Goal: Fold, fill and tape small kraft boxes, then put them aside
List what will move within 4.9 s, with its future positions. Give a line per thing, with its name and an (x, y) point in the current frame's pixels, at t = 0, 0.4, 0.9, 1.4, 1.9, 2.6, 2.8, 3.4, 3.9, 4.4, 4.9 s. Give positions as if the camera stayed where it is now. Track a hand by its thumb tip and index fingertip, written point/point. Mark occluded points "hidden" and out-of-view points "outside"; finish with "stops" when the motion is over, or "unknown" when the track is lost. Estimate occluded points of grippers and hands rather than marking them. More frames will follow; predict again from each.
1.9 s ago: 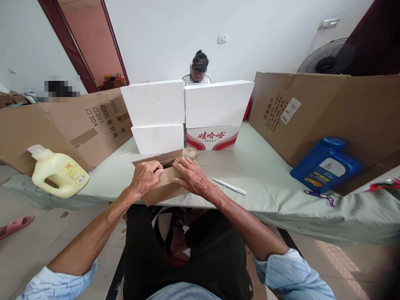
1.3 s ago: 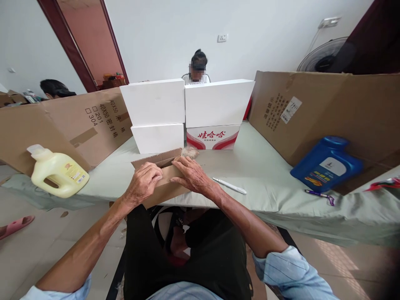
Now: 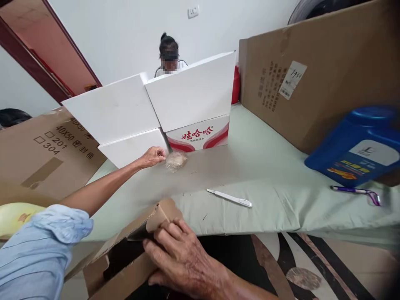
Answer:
small kraft box: (128, 258) (148, 232) (135, 249) (119, 266) (121, 270) (123, 267) (123, 267) stops
left hand: (167, 159)/(163, 159) (177, 160)/(175, 159) (167, 160)/(165, 157) (113, 263)/(117, 239) (114, 276)/(114, 257) (104, 259)/(102, 277) (105, 253)/(98, 274) (109, 258)/(104, 275) (106, 263)/(101, 273) (101, 268)/(95, 284) (97, 261)/(91, 279)
right hand: (140, 279)/(144, 242) (148, 251)/(145, 243) (146, 264)/(149, 242) (142, 257)/(141, 234) (141, 250)/(143, 222) (139, 237)/(142, 227) (140, 233)/(142, 229) (142, 235)/(141, 228) (141, 239)/(139, 234) stops

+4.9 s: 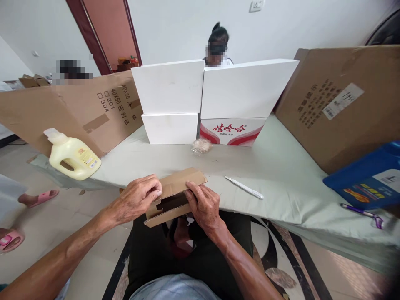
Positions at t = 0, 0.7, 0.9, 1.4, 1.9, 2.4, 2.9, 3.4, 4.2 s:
small kraft box: (173, 198) (176, 181) (177, 179) (171, 179) (177, 176) (182, 171) (181, 168) (248, 143) (286, 127)
left hand: (159, 189)/(155, 197) (159, 198)/(167, 166) (160, 192)/(170, 165) (153, 199)/(168, 167) (158, 191)/(166, 160) (164, 175)/(149, 151) (165, 154)/(146, 144) (168, 153)/(156, 141) (179, 184)/(177, 183)
right hand: (188, 188)/(185, 185) (191, 158)/(191, 157) (186, 162)/(185, 153) (187, 191)/(199, 175) (203, 175)/(203, 161) (204, 172)/(211, 150) (205, 182)/(205, 182) (257, 180)/(260, 196) (284, 145)/(279, 147)

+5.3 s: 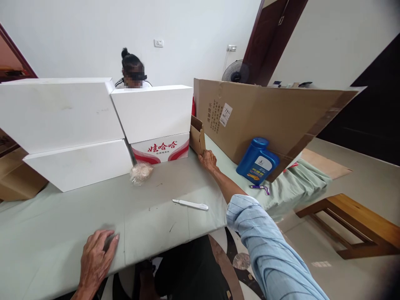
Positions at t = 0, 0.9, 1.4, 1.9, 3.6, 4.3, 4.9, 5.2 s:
small kraft box: (19, 175) (19, 175) (19, 175) (19, 175) outside (76, 265) (109, 257) (101, 268)
left hand: (116, 236)/(114, 234) (143, 180)/(141, 169) (148, 205)/(142, 193) (213, 278)/(215, 266) outside (29, 298)/outside (56, 292)/(59, 288) (58, 285)/(65, 258)
right hand: (199, 155)/(202, 154) (190, 204)/(189, 204) (195, 194)/(195, 194) (191, 186)/(191, 188) (188, 185)/(188, 185) (187, 186)/(186, 183) (149, 255)/(149, 198) unknown

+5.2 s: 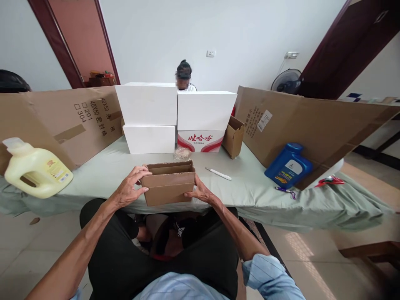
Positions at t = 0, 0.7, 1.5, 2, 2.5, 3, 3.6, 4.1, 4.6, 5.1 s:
small kraft box: (169, 183) (171, 178) (163, 173) (168, 176) (161, 175) (158, 176) stops
white utility knife: (219, 173) (219, 173) (210, 169) (218, 171) (208, 157) (182, 163) (165, 173) (166, 176) (167, 169) (206, 176)
left hand: (146, 186)/(151, 175) (148, 194)/(153, 175) (147, 184)/(139, 166) (155, 192)/(145, 173) (146, 187)/(137, 172) (145, 192)/(133, 177) (147, 195)/(134, 180) (147, 196)/(134, 179) (145, 195)/(133, 179) (145, 195)/(136, 176)

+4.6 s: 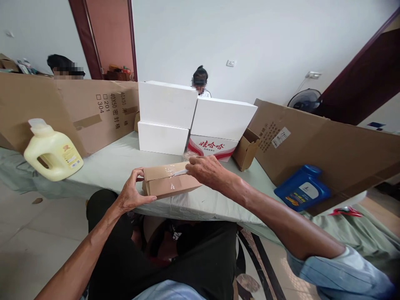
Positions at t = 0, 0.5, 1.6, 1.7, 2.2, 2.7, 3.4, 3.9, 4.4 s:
small kraft box: (171, 180) (171, 181) (167, 182) (167, 182) (163, 182) (163, 181) (164, 182) (159, 182) (180, 189)
white utility knife: (181, 172) (215, 185) (222, 195) stops
left hand: (153, 196)/(144, 177) (154, 195)/(147, 174) (150, 177)/(152, 167) (152, 175)/(154, 169) (167, 174)/(168, 177) (165, 171)/(162, 177) (166, 175)/(165, 183) (158, 149)/(154, 153) (185, 148)/(181, 149)
right hand: (192, 166)/(194, 174) (221, 182)/(220, 186) (177, 189)/(178, 172) (176, 190)/(177, 173) (171, 189)/(173, 171) (169, 189)/(173, 171) (169, 189)/(173, 170) (170, 195)/(173, 178) (193, 200)/(195, 189)

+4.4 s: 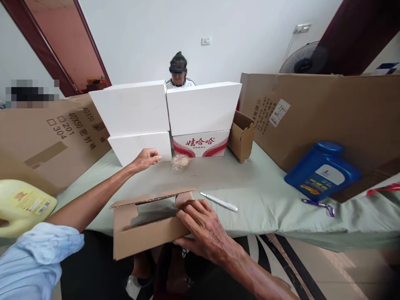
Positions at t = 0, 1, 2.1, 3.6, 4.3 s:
small kraft box: (153, 223) (163, 216) (160, 223) (155, 220) (150, 226)
left hand: (162, 158)/(158, 160) (180, 164)/(178, 163) (158, 217)/(167, 201) (150, 204)/(152, 214) (152, 190)/(144, 199)
right hand: (173, 234)/(174, 217) (186, 226)/(186, 204) (178, 230)/(179, 206) (172, 233)/(168, 204) (175, 235)/(167, 207)

